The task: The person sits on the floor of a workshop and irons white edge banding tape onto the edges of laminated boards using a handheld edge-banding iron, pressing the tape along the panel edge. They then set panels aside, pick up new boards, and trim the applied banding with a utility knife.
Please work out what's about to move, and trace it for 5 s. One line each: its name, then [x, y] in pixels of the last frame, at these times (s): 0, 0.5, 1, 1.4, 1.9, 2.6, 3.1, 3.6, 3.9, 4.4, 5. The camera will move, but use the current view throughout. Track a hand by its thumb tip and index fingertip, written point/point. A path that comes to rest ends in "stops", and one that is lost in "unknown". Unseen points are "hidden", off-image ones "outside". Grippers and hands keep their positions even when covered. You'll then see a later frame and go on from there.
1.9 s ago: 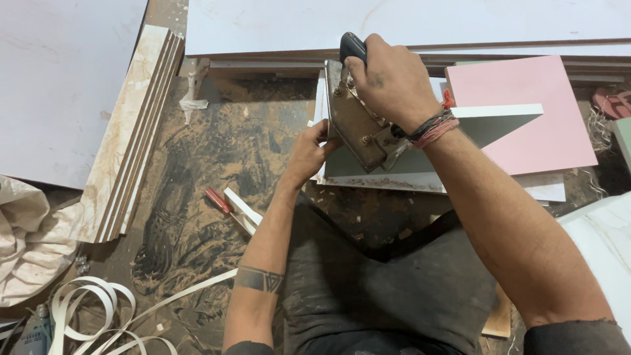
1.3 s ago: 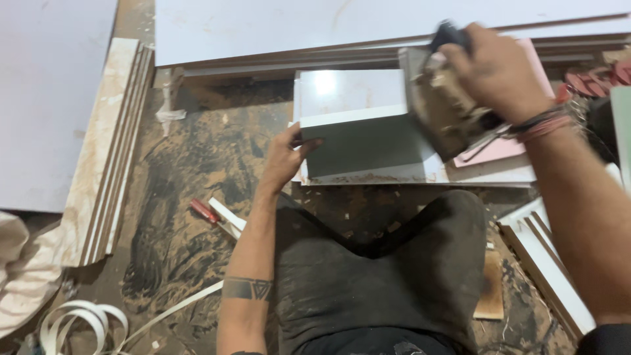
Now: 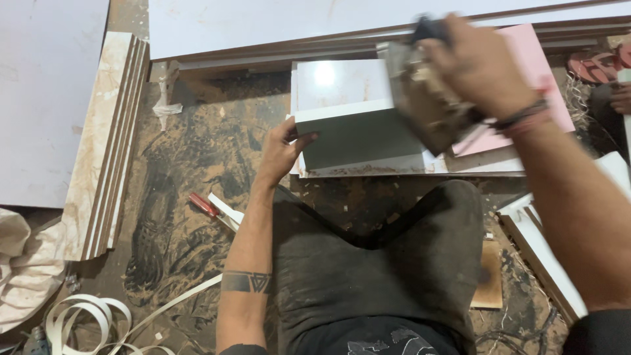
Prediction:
metal iron with black handle: [429, 91] [537, 213] [491, 275] stops
green laminated board: [380, 133] [367, 135] [370, 136] [365, 141] [405, 146] [377, 137] [373, 142] [370, 141] [370, 146] [375, 150] [371, 227]
left hand: [319, 131]/[316, 114] [289, 135]/[286, 115] [279, 135]/[279, 129] [300, 137]/[301, 126] [315, 147]/[311, 134] [293, 96]/[286, 73] [419, 87]/[395, 43] [355, 105]/[340, 71] [322, 92]/[325, 80] [315, 91]/[304, 66] [314, 240]/[321, 237]
right hand: [426, 42]/[447, 38] [515, 178]/[525, 179] [476, 232]/[488, 231] [446, 77]/[441, 76] [228, 137]/[248, 123] [534, 75]/[474, 79] [489, 97]/[463, 105] [487, 100]/[467, 92] [415, 115]/[427, 71] [383, 131]/[387, 92] [451, 234]/[443, 213]

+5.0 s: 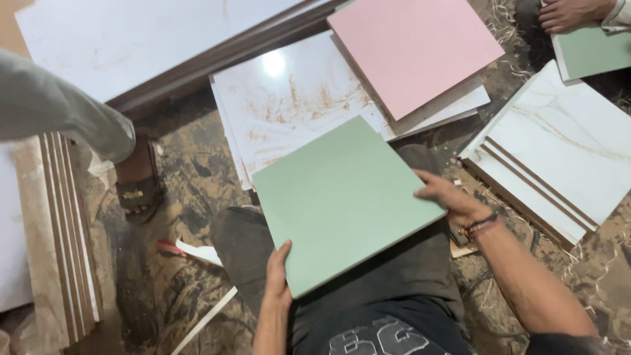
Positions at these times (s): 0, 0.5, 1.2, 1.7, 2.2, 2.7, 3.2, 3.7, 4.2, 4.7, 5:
green laminated board: [347, 205] [472, 175] [549, 177] stops
pink laminated board: [414, 49] [414, 49] [414, 49] [414, 49] [414, 49] [414, 49] [414, 49] [405, 51] [355, 52] [319, 145] [333, 150]
white edge banding tape: [200, 253] [200, 253] [200, 253] [200, 253] [200, 253] [200, 253] [200, 253] [175, 214] [127, 201] [141, 178] [246, 181]
left hand: [286, 242]/[295, 235] [315, 181]/[343, 182] [381, 208]/[386, 204] outside/[508, 336] [492, 337]/[501, 320] [509, 326]/[534, 308] [167, 219]/[164, 225] [185, 224]/[177, 222] [148, 207]/[144, 198] [183, 192]/[186, 192] [258, 190]/[245, 175]
right hand: [414, 192]/[403, 173] [492, 245]/[489, 212] [554, 196]/[547, 206] [277, 294]/[265, 293] [267, 286]/[258, 288] [263, 308]/[261, 315] [358, 129]/[377, 97] [379, 121]/[376, 90] [375, 48]/[375, 50] [376, 82]/[370, 77] [393, 94]/[386, 86]

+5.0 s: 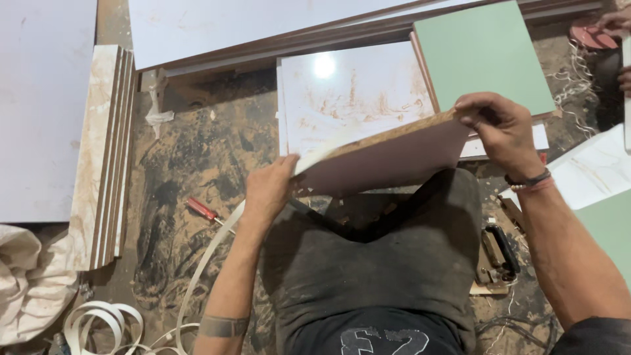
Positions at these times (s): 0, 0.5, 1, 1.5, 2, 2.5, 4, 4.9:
pink laminated board: [385, 156] [380, 135] [376, 129] [386, 135] [383, 134] [369, 142] [367, 138] [396, 132]
white edge banding tape: [301, 163] [306, 122] [345, 83] [366, 109] [370, 103] [351, 107] [368, 111] [395, 108]
left hand: [303, 176]/[295, 159] [309, 136]/[296, 118] [330, 80]/[331, 83] [352, 114]/[382, 97] [351, 114]/[351, 102] [302, 120]/[303, 104] [303, 127]/[301, 102] [425, 110]/[423, 108]
right hand: [464, 115]/[460, 106] [494, 95]/[494, 90] [458, 99]/[466, 83] [422, 114]/[422, 103] [440, 100]/[442, 95] [417, 114]/[419, 82] [451, 111]/[442, 93] [487, 218]/[495, 214]

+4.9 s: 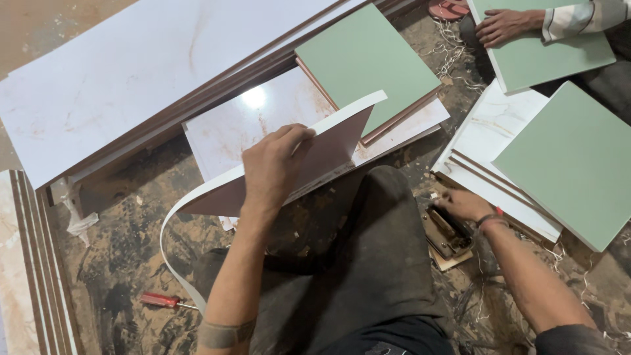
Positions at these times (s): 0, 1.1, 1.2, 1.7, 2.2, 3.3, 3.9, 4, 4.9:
metal iron with black handle: [447, 230] [411, 92] [395, 94] [341, 113] [360, 103] [229, 173] [376, 90] [357, 99] [162, 211]
pink laminated board: [301, 163] [296, 168] [298, 167] [282, 178] [280, 175] [261, 195] [271, 179] [269, 184] [292, 171]
white edge banding tape: [281, 149] [273, 150] [270, 151] [252, 163] [264, 151] [203, 189] [263, 154] [260, 157] [302, 136]
left hand: [311, 138]/[309, 137] [306, 140]/[304, 138] [306, 141]/[304, 139] [292, 144]/[287, 142] [258, 164]/[255, 161] [191, 204]/[186, 202] [184, 204]/[181, 199] [184, 205]/[179, 199] [168, 195]/[178, 199]
right hand: [424, 198]/[431, 190] [401, 23]/[406, 40] [385, 27]/[395, 38] [319, 50]/[339, 53] [343, 43]/[358, 43] [203, 125]/[222, 110] [371, 30]/[373, 23] [352, 43]/[359, 37] [141, 145]/[160, 127]

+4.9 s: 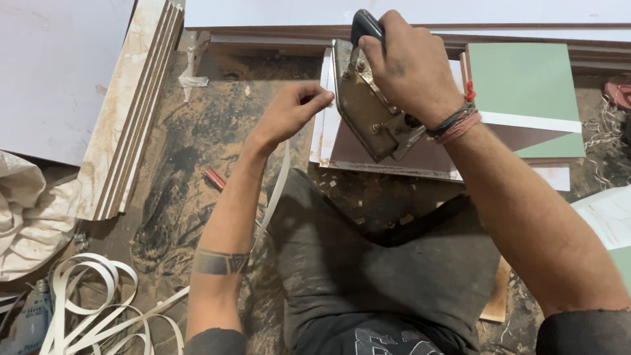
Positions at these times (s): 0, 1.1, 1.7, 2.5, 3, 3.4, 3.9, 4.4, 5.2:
metal iron with black handle: [371, 102] [376, 108] [389, 107] [614, 132] [400, 108] [450, 106] outside [410, 99] outside
pink laminated board: [449, 143] [452, 141] [458, 138] [425, 142] [452, 142] [445, 142] [421, 139] [447, 141] [423, 140]
white edge banding tape: [488, 118] [489, 118] [472, 118] [435, 117] [492, 120] [362, 104] [433, 116] [488, 119] [436, 120]
left hand: [330, 96]/[329, 105] [340, 103]/[339, 94] [340, 109]/[339, 101] [339, 116]/[344, 105] [342, 109]/[327, 83] [342, 111]/[333, 89] [336, 115]/[339, 103] [340, 107]/[319, 87] [326, 113]/[330, 105]
right hand: [365, 37]/[383, 33] [361, 46]/[382, 40] [359, 45]/[381, 43] [615, 81]/[630, 82] [372, 52]/[388, 47] [420, 60]/[429, 61] [626, 79]/outside [374, 49]/[388, 46] outside

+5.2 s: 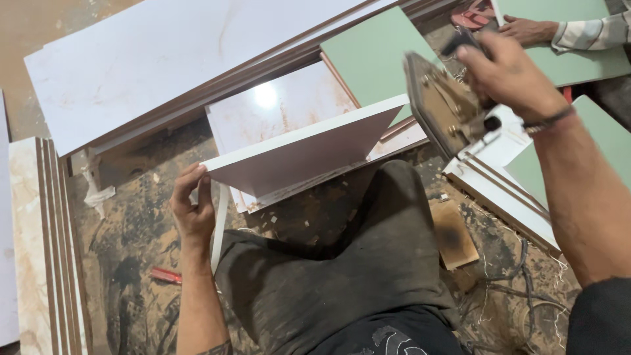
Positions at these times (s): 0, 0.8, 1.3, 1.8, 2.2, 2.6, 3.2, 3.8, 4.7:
metal iron with black handle: [449, 101] [449, 230] stops
pink laminated board: [306, 153] [308, 149] [302, 159] [311, 153] [294, 159] [308, 153] stops
white edge banding tape: [306, 131] [310, 125] [296, 138] [310, 131] [291, 138] [305, 132] [309, 132] [311, 125] [306, 127]
left hand: [207, 177]/[203, 169] [213, 110]/[205, 95] [426, 70]/[389, 26] [317, 156]/[297, 108] [441, 124]/[430, 73] [261, 173]/[233, 125] [260, 155]/[235, 117] [259, 146]/[234, 114] [259, 145]/[238, 120]
right hand: [457, 55]/[462, 63] [397, 153]/[404, 111] [358, 123]/[359, 98] [349, 129]/[360, 102] [359, 129]/[358, 99] [353, 130]/[354, 112] [390, 89]/[376, 95] [402, 93]/[404, 98] [391, 89]/[392, 91]

